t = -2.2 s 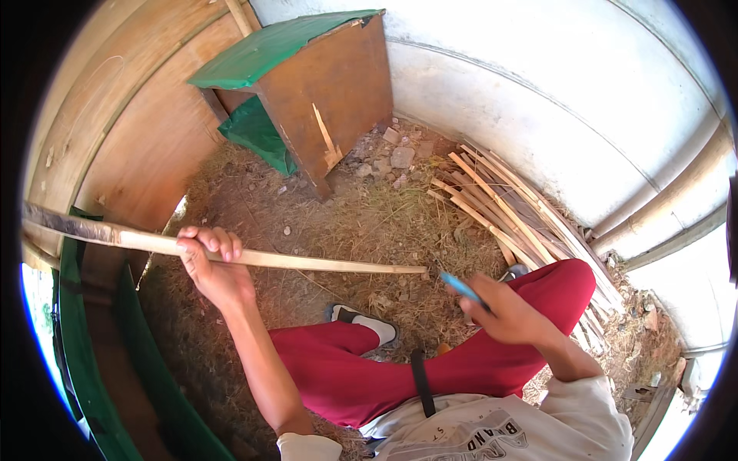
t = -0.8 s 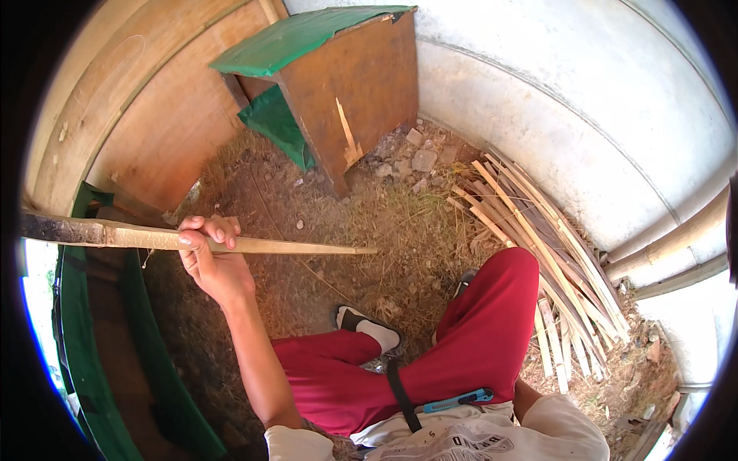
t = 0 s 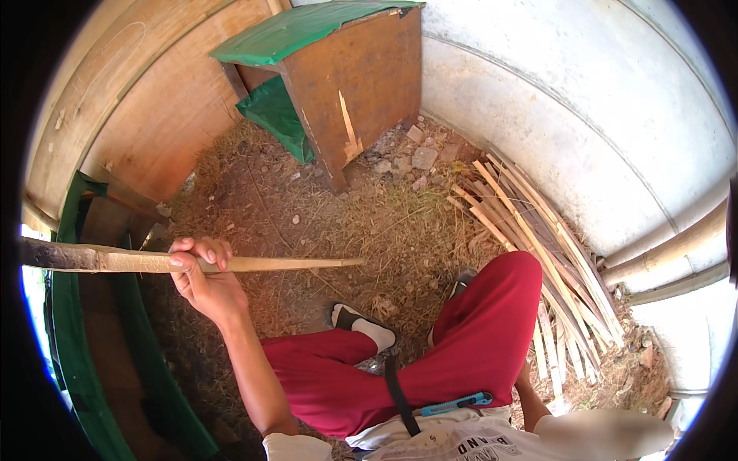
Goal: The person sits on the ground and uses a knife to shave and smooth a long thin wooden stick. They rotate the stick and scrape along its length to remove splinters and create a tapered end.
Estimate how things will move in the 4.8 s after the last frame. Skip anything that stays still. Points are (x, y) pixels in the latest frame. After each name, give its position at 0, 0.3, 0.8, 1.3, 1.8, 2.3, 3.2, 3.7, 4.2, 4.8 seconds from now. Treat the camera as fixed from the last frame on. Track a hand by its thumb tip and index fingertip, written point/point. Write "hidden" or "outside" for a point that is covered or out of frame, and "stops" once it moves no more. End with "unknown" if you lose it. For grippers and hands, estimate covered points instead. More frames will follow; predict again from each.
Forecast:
long thin bamboo stick: (240, 264) (236, 270) (230, 277) (238, 289) (249, 289) (230, 282) (225, 280) (230, 270) (233, 282) (236, 283)
flat square stone: (424, 158) (424, 158) (424, 158) (424, 158) (422, 159) (404, 175) (395, 210) (390, 242) stops
left hand: (175, 259)/(190, 244) (174, 269)/(189, 258) (169, 281)/(184, 268) (169, 285)/(175, 284) (159, 294)/(173, 285) (164, 284)/(174, 277) (167, 285)/(184, 279) (173, 274)/(190, 266) (179, 283)/(196, 275) (180, 281)/(194, 271)
right hand: (508, 357)/(510, 362) (511, 360)/(517, 361) (542, 246)/(548, 240) (433, 172)/(441, 157) (427, 173)/(433, 147) (428, 165)/(438, 156) (395, 207)/(405, 202) (403, 242)/(396, 227) (513, 195)/(526, 203) (509, 341)/(516, 340)

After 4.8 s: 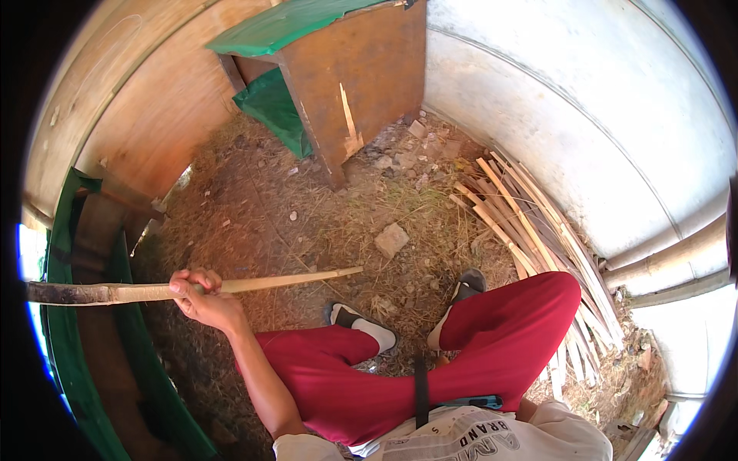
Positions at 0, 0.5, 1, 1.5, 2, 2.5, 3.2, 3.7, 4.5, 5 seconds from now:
long thin bamboo stick: (231, 286) (228, 289) (226, 244) (297, 197) (330, 169) (314, 172) (330, 182) (348, 180) (323, 189) (328, 189)
long dark machete: hidden hidden hidden (645, 237) (390, 223) (372, 221) (376, 222) (381, 218) (371, 220) (369, 218)
left hand: (172, 285)/(186, 273) (169, 286)/(185, 277) (141, 239)/(170, 227) (247, 163)/(277, 169) (277, 104)/(302, 128) (258, 103)/(283, 128) (266, 113)/(298, 141) (282, 109)/(311, 141) (251, 136)/(281, 162) (259, 131)/(292, 155)
right hand: (510, 342)/(516, 340) (509, 342)/(512, 344) (534, 364)/(531, 370) (609, 290)/(597, 283) (418, 255)/(419, 263) (405, 264)/(406, 270) (393, 262)/(392, 272) (396, 256)/(397, 265) (388, 256)/(394, 269) (391, 250)/(395, 264)

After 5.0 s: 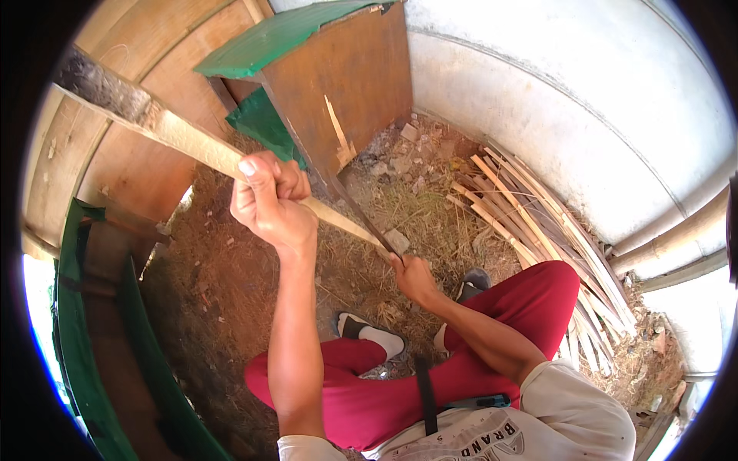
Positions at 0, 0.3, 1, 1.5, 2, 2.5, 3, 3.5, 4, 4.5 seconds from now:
long thin bamboo stick: (311, 205) (313, 204) (315, 214) (317, 216) (307, 217) (271, 206) (294, 167) (325, 176) (317, 179) (322, 187)
long dark machete: (369, 226) (375, 227) (376, 230) (378, 234) (399, 256) (423, 265) (410, 227) (374, 194) (393, 198) (395, 212)
left hand: (240, 157)/(275, 175) (236, 160)/(273, 178) (245, 171)/(280, 189) (248, 182)/(285, 192) (237, 180)/(271, 192) (186, 170)/(223, 184) (261, 124)/(276, 130) (286, 117)/(298, 130) (266, 114)/(273, 163) (270, 132)/(272, 181)
right hand: (393, 256)/(398, 270) (395, 261)/(401, 276) (397, 261)/(403, 272) (403, 265)/(411, 278) (419, 282)/(428, 292) (438, 286)/(446, 295) (427, 253)/(427, 271) (416, 229)/(409, 249) (425, 233)/(419, 252) (421, 244)/(420, 264)

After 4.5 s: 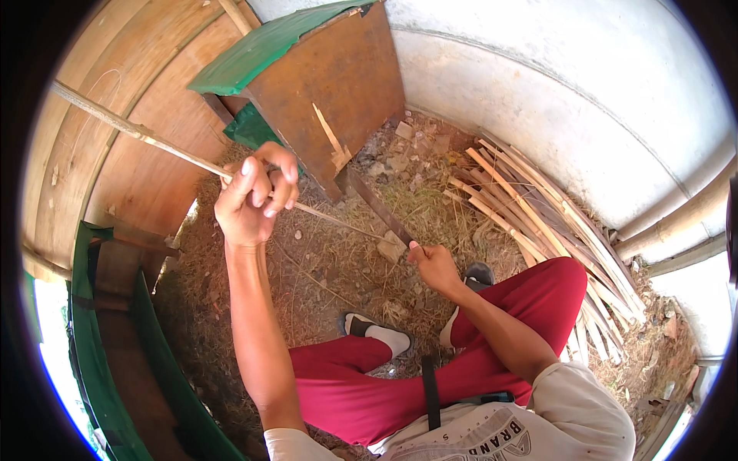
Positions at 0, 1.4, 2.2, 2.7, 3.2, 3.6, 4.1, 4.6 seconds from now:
long thin bamboo stick: (295, 204) (292, 218) (284, 202) (276, 213) (252, 180) (246, 184) (228, 207) (239, 190)
long dark machete: (384, 214) (370, 236) (392, 241) (404, 253) (368, 215) (392, 242) (370, 231) (379, 231)
left hand: (242, 160)/(251, 202) (249, 184)/(250, 220) (217, 153)/(247, 191) (218, 164)/(246, 199) (250, 145)/(270, 172) (246, 152)/(265, 188) (228, 177)/(254, 203) (231, 170)/(262, 191)
right hand: (411, 244)/(414, 263) (394, 267)/(403, 279) (406, 272)/(415, 287) (418, 277)/(427, 288) (394, 248)/(399, 262) (404, 269)/(409, 282) (392, 268)/(400, 282) (394, 270)/(405, 286)

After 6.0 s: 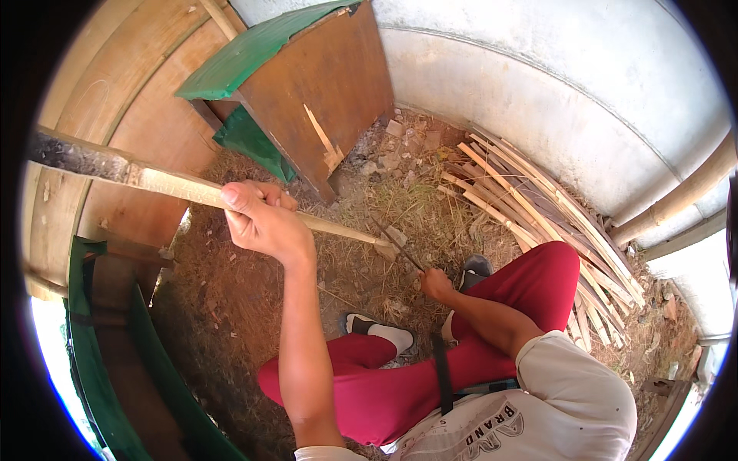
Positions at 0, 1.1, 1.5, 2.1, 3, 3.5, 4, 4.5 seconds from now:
long thin bamboo stick: (297, 218) (265, 125) (288, 111) (336, 259) (357, 254) (274, 247) (245, 213) (260, 209)
long dark machete: (402, 251) (398, 233) (419, 188) (385, 179) (397, 185) (386, 226) (423, 206) (391, 211)
left hand: (218, 188)/(259, 200) (278, 137)/(306, 130) (292, 137)/(288, 156) (352, 252)/(354, 238) (331, 288)/(310, 264) (231, 233)/(244, 224) (209, 199)/(252, 205) (281, 180)/(290, 219)
right hand: (417, 272)/(427, 282) (415, 250)/(415, 266) (427, 216)/(422, 232) (404, 216)/(413, 238) (413, 210)/(394, 230) (403, 239)/(396, 262) (436, 230)/(430, 247) (415, 241)/(414, 256)

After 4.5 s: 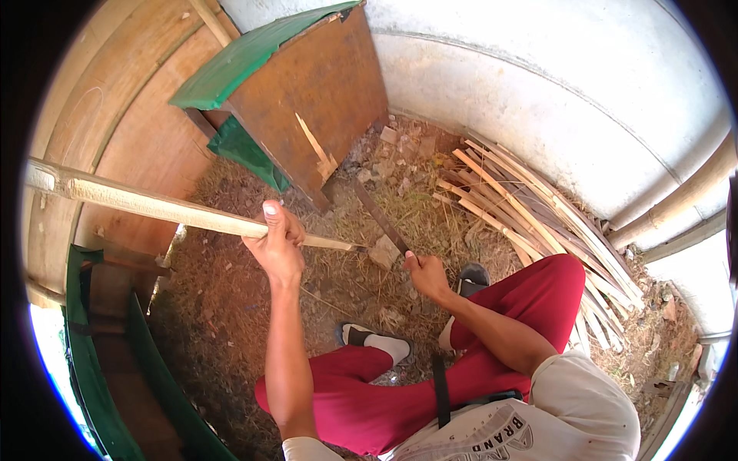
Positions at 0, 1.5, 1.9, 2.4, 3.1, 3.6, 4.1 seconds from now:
long thin bamboo stick: (248, 228) (272, 214) (260, 222) (273, 223) (278, 219) (276, 213) (271, 214)
long dark machete: (384, 222) (349, 215) (346, 233) (348, 221) (352, 224) (357, 233) (360, 235)
left hand: (267, 200)/(279, 237) (310, 197)/(303, 224) (291, 203)/(284, 228) (305, 206)/(296, 234) (314, 206)/(306, 230) (316, 200)/(306, 228) (308, 202)/(301, 227)
right hand: (408, 252)/(408, 267) (383, 263)/(387, 279) (379, 271)/(388, 285) (368, 254)/(377, 265) (375, 261)/(384, 275) (381, 263)/(389, 273) (382, 268)/(391, 280)

